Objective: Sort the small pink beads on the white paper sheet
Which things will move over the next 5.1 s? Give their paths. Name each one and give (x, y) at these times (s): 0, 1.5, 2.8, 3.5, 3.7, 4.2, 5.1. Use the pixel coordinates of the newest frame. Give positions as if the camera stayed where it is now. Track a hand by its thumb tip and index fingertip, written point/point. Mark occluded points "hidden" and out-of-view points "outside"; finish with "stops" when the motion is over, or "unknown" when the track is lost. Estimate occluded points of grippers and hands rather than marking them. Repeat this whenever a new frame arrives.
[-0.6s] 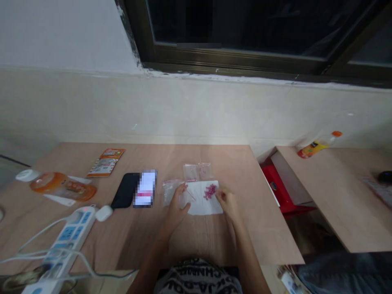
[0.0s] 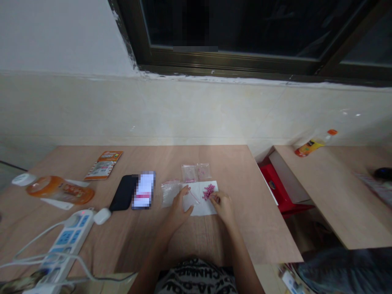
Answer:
left hand: (190, 206)/(188, 188) (188, 193)/(188, 195) (197, 200)/(195, 202) (187, 194)/(185, 196) (188, 194)/(185, 197) (194, 200)/(194, 201) (200, 210)/(197, 193)
right hand: (210, 196)/(209, 197) (209, 195)/(208, 196) (201, 194)/(200, 196) (209, 198)/(209, 198) (209, 198)/(210, 200) (207, 193)/(207, 195) (200, 200)/(200, 202)

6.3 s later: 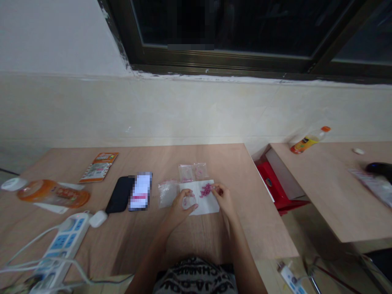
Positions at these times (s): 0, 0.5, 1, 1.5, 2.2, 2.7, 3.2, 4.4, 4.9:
right hand: (211, 188)/(210, 188) (197, 200)/(195, 199) (199, 198)/(197, 195) (212, 188)/(212, 187) (206, 192)/(205, 192) (196, 202)/(193, 201) (210, 192)/(209, 190) stops

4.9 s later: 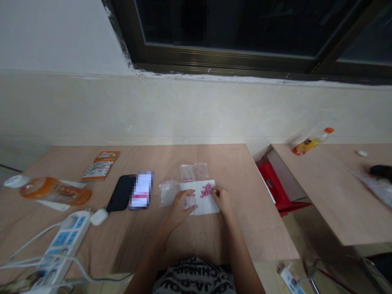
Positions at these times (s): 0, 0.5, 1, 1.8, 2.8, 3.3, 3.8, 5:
small clear zip bag: (189, 200) (191, 201) (191, 200) (189, 201) (191, 202) (191, 203) (196, 205) (196, 208)
left hand: (195, 206)/(194, 192) (197, 206)/(195, 191) (198, 206)/(196, 192) (196, 206)/(194, 192) (197, 208)/(196, 192) (195, 207)/(195, 191) (192, 198)/(193, 201) (195, 202)/(197, 206)
right hand: (212, 191)/(212, 191) (201, 196)/(200, 197) (202, 196)/(199, 195) (209, 193)/(208, 193) (201, 197)/(201, 199) (196, 209)/(195, 206) (204, 199)/(201, 197) (199, 202)/(197, 192)

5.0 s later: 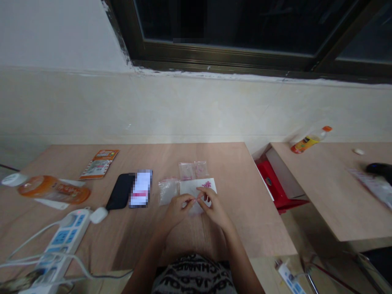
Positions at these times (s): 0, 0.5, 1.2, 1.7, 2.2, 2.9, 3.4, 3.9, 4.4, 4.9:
small clear zip bag: (195, 206) (193, 196) (202, 169) stops
small clear zip bag: hidden hidden (169, 190) (172, 186) (184, 192) (191, 199) stops
left hand: (195, 200)/(196, 203) (184, 192)/(184, 187) (170, 187)/(163, 183) (179, 186)/(167, 180) (188, 196)/(184, 184) (196, 202)/(194, 191) stops
right hand: (199, 200)/(197, 190) (197, 192)/(199, 196) (213, 178)/(213, 177) (214, 190)/(213, 188) (211, 191)/(209, 190) (210, 191)/(210, 191) (210, 189)/(210, 190) (207, 192)/(205, 192) stops

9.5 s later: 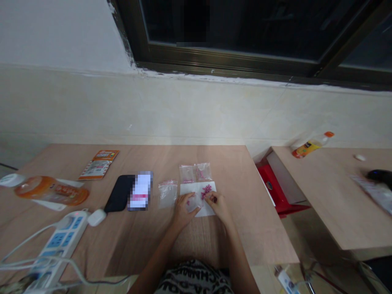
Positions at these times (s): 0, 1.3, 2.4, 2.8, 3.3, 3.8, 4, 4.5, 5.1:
right hand: (205, 198)/(205, 198) (206, 195)/(207, 195) (205, 194)/(204, 192) (206, 193)/(205, 192) (207, 193)/(208, 195) (210, 194)/(210, 194) (211, 193)/(210, 194) (211, 193)/(212, 193) (199, 198)/(199, 199)

